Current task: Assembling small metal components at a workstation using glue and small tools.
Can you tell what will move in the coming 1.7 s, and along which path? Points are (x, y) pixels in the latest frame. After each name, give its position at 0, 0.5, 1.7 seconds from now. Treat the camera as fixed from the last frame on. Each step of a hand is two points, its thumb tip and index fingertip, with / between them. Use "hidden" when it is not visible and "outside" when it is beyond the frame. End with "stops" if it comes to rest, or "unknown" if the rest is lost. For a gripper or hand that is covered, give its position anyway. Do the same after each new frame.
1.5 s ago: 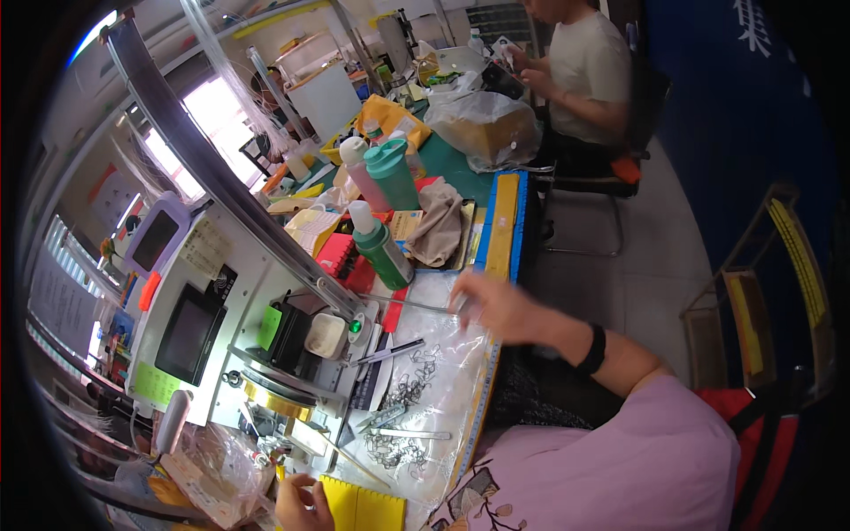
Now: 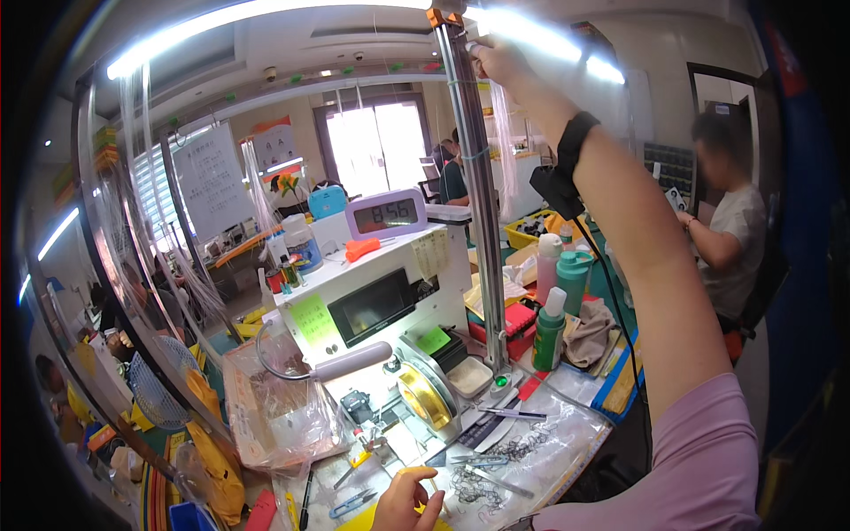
small whitish ring-shaped roll: (474, 48) (507, 334) hidden
left hand: (440, 496)/(433, 475) (428, 494)/(426, 476) (427, 413)/(393, 372)
right hand: (467, 50)/(467, 54) (505, 328)/(503, 326) (434, 382)/(422, 375)

